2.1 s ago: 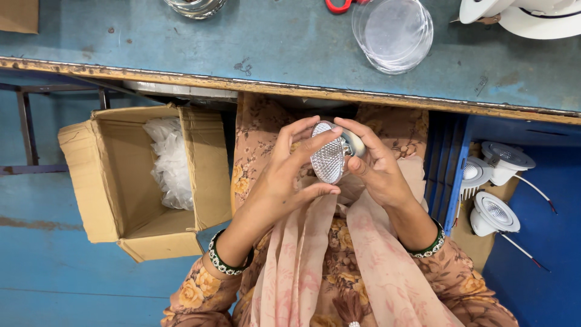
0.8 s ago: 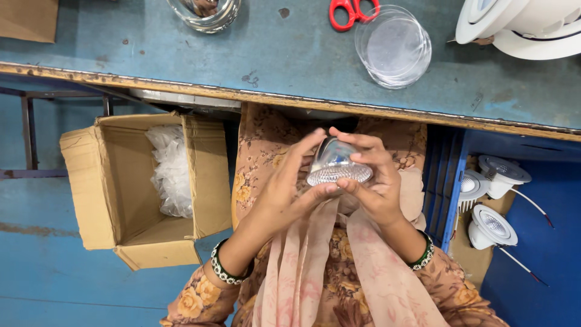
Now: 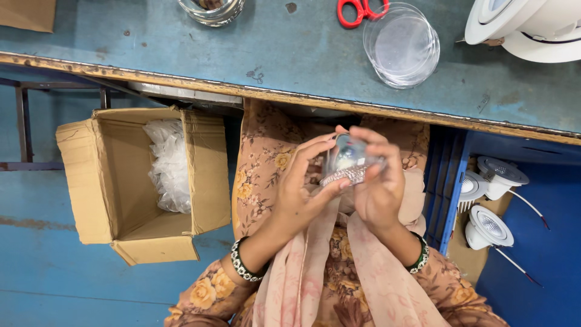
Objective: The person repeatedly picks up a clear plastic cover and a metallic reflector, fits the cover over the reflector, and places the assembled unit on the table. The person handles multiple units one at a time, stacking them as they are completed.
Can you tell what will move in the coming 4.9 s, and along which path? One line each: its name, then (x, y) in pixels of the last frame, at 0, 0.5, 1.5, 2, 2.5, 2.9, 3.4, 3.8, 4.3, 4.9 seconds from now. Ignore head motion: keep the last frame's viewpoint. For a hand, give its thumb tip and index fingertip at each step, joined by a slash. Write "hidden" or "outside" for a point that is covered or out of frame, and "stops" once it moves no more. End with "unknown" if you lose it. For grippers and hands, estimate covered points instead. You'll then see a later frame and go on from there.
chrome cone reflector: (349, 162) (339, 164) (383, 159) (373, 142) outside outside outside stops
clear round plastic cover: (351, 174) (343, 176) (391, 174) (379, 146) outside outside outside outside outside hidden
chrome cone reflector: (211, 7) (211, 7) (211, 7) (211, 7) (211, 7) outside outside outside outside (357, 137)
left hand: (347, 183)/(335, 142) (351, 186)/(356, 154) (367, 191)/(363, 131) (341, 141)/(348, 117) (227, 15)/outside outside outside outside outside (326, 102)/(363, 107)
right hand: (371, 168)/(365, 152) (356, 181)/(353, 172) (398, 161)/(394, 147) (359, 203)/(401, 138) outside outside outside (333, 97)/(330, 86) (325, 198)/(318, 190) (359, 205)/(415, 138)

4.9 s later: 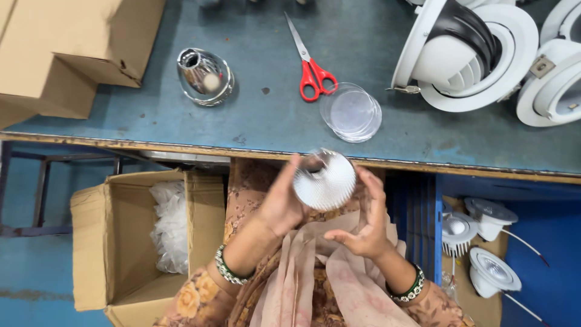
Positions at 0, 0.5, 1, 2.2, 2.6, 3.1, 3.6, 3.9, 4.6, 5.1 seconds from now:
chrome cone reflector: (323, 180) (405, 188) (387, 199) (397, 222) (396, 211) (370, 204) (344, 202) (334, 204) (330, 208) (331, 209)
clear round plastic cover: hidden (362, 119) (360, 116) (319, 208) (329, 223) (322, 217) (330, 202) (328, 205) (325, 209) (325, 209)
left hand: (292, 154)/(324, 156) (357, 164)/(348, 131) (363, 137)/(361, 89) (297, 212)/(298, 184) (333, 256)/(325, 213) (332, 247)/(324, 186) (334, 235)/(327, 186) (334, 237)/(333, 190) (328, 241)/(333, 195) (332, 242)/(332, 194)
right hand: (328, 234)/(361, 175) (426, 216)/(407, 163) (421, 226)/(383, 187) (444, 211)/(372, 192) (426, 197)/(363, 186) (421, 205)/(356, 184) (379, 195)/(349, 176) (358, 206)/(342, 182) (351, 206)/(336, 185) (350, 208)/(336, 188)

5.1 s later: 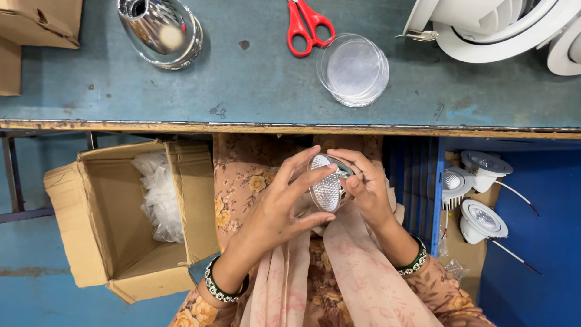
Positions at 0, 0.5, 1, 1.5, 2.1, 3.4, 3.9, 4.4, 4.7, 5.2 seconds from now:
chrome cone reflector: (330, 182) (323, 177) (337, 172) (333, 179) (338, 172) (335, 188) (358, 162) outside outside outside
clear round plastic cover: (323, 183) (318, 179) (337, 174) (335, 191) (340, 181) (333, 193) (367, 167) hidden hidden hidden
left hand: (332, 221)/(332, 168) (326, 211)/(331, 169) (332, 204)/(308, 150) (325, 200)/(316, 155) (329, 196)/(316, 155) (318, 192)/(320, 161) (331, 166)/(332, 130) outside outside outside
right hand: (352, 180)/(334, 154) (341, 189)/(335, 148) (338, 179)/(336, 140) (336, 193)/(335, 172) (362, 171)/(357, 167) (339, 178)/(340, 166) (419, 160)/(408, 131) (416, 91)/(422, 88) (407, 93)/(415, 92) (405, 91)/(412, 91)

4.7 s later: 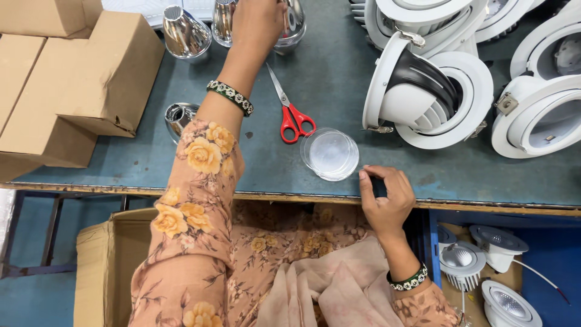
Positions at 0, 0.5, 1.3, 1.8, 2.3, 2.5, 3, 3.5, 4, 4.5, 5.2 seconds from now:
chrome cone reflector: (181, 120) (181, 120) (172, 132) (194, 145) (200, 145) (200, 144) (197, 143) (185, 167) (227, 175) (223, 174) (240, 204)
clear round plastic cover: hidden hidden hidden hidden hidden hidden (326, 149) (326, 149) (321, 147) (359, 136) (372, 202)
left hand: (283, 5)/(277, 5) (271, 15)/(255, 6) (211, 137)/(178, 107) (230, 146)/(197, 115) (236, 150)/(202, 116) (236, 151)/(202, 114) (232, 150)/(199, 115) (197, 158)/(207, 124) (230, 162)/(247, 142) (229, 158)/(243, 138) (264, 199)/(259, 165)
right hand: (363, 171)/(369, 170) (362, 170)/(367, 170) (366, 166)/(369, 165) (362, 166)/(365, 164) (358, 166)/(362, 164) (356, 168)/(359, 165) (352, 171)/(357, 167) (337, 169)/(351, 152) (307, 165)/(313, 123) (357, 149)/(362, 115) (403, 205)/(382, 177)

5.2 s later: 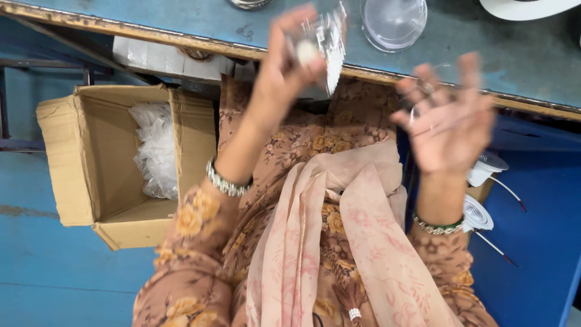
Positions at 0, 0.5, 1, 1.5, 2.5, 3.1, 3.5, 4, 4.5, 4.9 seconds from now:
chrome cone reflector: (321, 47) (340, 133) (340, 132) (339, 132) (337, 152) (339, 153) (338, 163) stops
clear round plastic cover: (436, 98) (360, 130) (356, 133) (355, 132) (338, 152) (340, 154) (339, 165) (341, 168) stops
left hand: (320, 68)/(309, 23) (344, 160)/(338, 112) (342, 162)/(339, 116) (341, 162)/(338, 118) (333, 162)/(322, 131) (335, 166)/(323, 134) (339, 174)/(327, 139) (341, 179)/(331, 144) (343, 175)/(337, 142) (346, 176)/(341, 141)
right hand: (493, 99)/(465, 65) (380, 125)/(361, 99) (370, 127)/(353, 101) (368, 128)/(352, 102) (343, 141)/(343, 127) (348, 135)/(344, 126) (342, 149)/(341, 139) (337, 164)/(340, 150) (336, 162)/(343, 153) (339, 161)/(346, 152)

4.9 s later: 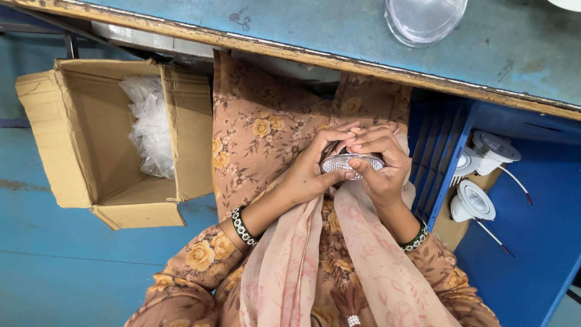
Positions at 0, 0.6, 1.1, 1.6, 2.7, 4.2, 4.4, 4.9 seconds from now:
chrome cone reflector: (350, 161) (338, 131) (345, 155) (347, 151) (332, 155) outside outside outside
clear round plastic cover: (352, 164) (338, 132) (348, 161) (349, 154) (332, 156) outside outside outside
left hand: (353, 175)/(351, 137) (342, 143)/(327, 114) (352, 173)/(345, 132) (353, 162)/(343, 128) (307, 124)/(331, 131) outside outside outside
right hand: (348, 161)/(356, 150) (355, 140)/(362, 118) (343, 157)/(348, 145) (356, 139)/(357, 131) (357, 140)/(335, 129) outside outside (559, 7)/(548, 3)

